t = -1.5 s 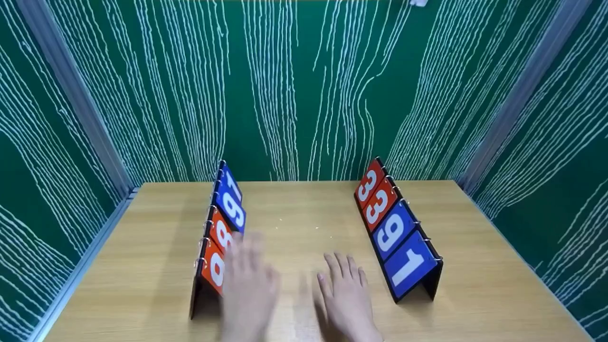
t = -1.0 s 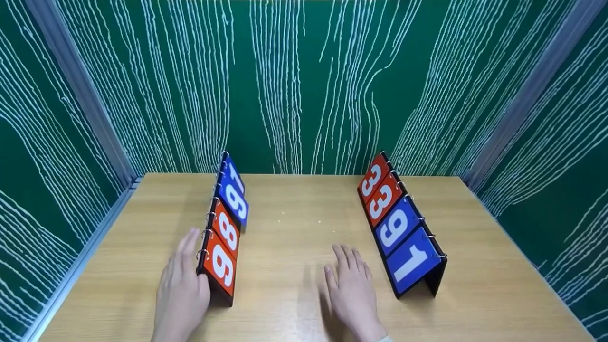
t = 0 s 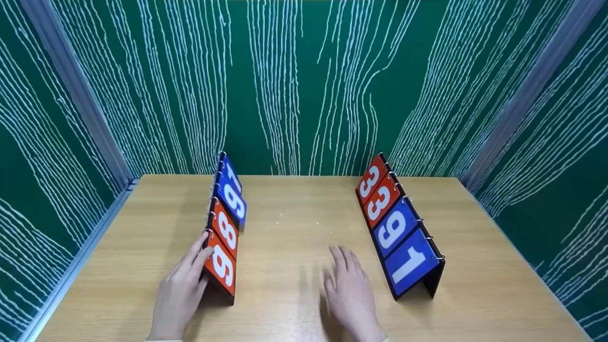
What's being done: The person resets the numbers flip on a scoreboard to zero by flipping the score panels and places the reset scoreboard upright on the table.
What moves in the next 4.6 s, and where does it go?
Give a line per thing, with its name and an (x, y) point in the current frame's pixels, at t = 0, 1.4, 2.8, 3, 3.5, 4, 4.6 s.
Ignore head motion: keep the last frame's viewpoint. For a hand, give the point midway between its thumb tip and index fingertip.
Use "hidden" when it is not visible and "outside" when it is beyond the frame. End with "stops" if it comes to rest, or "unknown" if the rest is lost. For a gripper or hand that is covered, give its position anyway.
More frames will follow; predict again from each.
flip scoreboard with red and blue number cards: (222, 226) (274, 229) (306, 229) stops
left hand: (224, 261) (287, 270) (329, 270) stops
right hand: (341, 257) (344, 260) (349, 257) (348, 256) (339, 244) (335, 250) (339, 264)

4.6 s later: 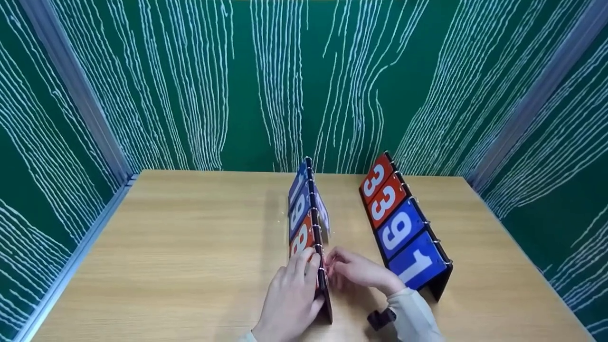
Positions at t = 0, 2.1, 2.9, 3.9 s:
left hand: (333, 274) (339, 290) (336, 268) (336, 276)
right hand: (341, 266) (370, 211) (331, 237) (352, 223)

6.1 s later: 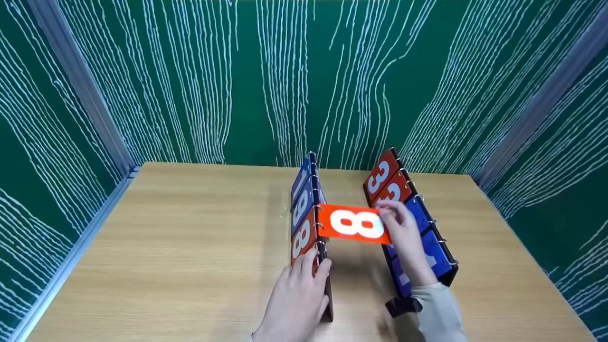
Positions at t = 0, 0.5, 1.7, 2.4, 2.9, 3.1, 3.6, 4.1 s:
right hand: (393, 204) (401, 188) (318, 226) (318, 230) (314, 224) (314, 223) (323, 209) (352, 192)

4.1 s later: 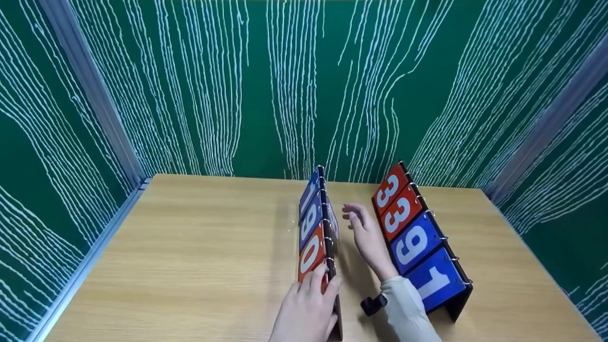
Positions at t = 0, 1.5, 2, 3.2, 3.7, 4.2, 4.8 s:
right hand: (361, 206) (361, 221) (381, 213) (394, 185) (365, 175) (333, 171) (307, 205)

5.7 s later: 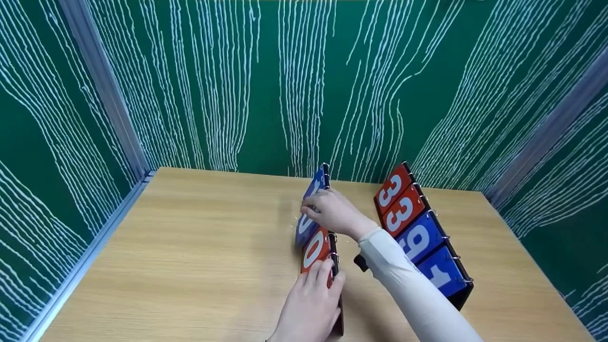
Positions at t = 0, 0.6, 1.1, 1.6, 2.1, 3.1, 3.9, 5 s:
right hand: (312, 208) (314, 207) (321, 194) (344, 176) (352, 183) (348, 192) (376, 185) (360, 146)

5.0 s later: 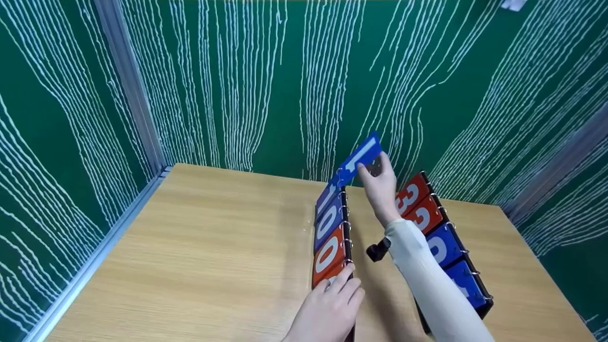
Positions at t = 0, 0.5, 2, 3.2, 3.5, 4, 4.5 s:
flip scoreboard with red and blue number cards: (333, 246) (332, 247) (333, 246) (332, 246) (333, 246) (335, 245) (311, 237)
left hand: (369, 293) (370, 295) (368, 296) (369, 297) (366, 297) (366, 293) (325, 279)
right hand: (378, 153) (341, 169) (341, 185) (431, 235) (474, 255) (472, 264) (471, 264)

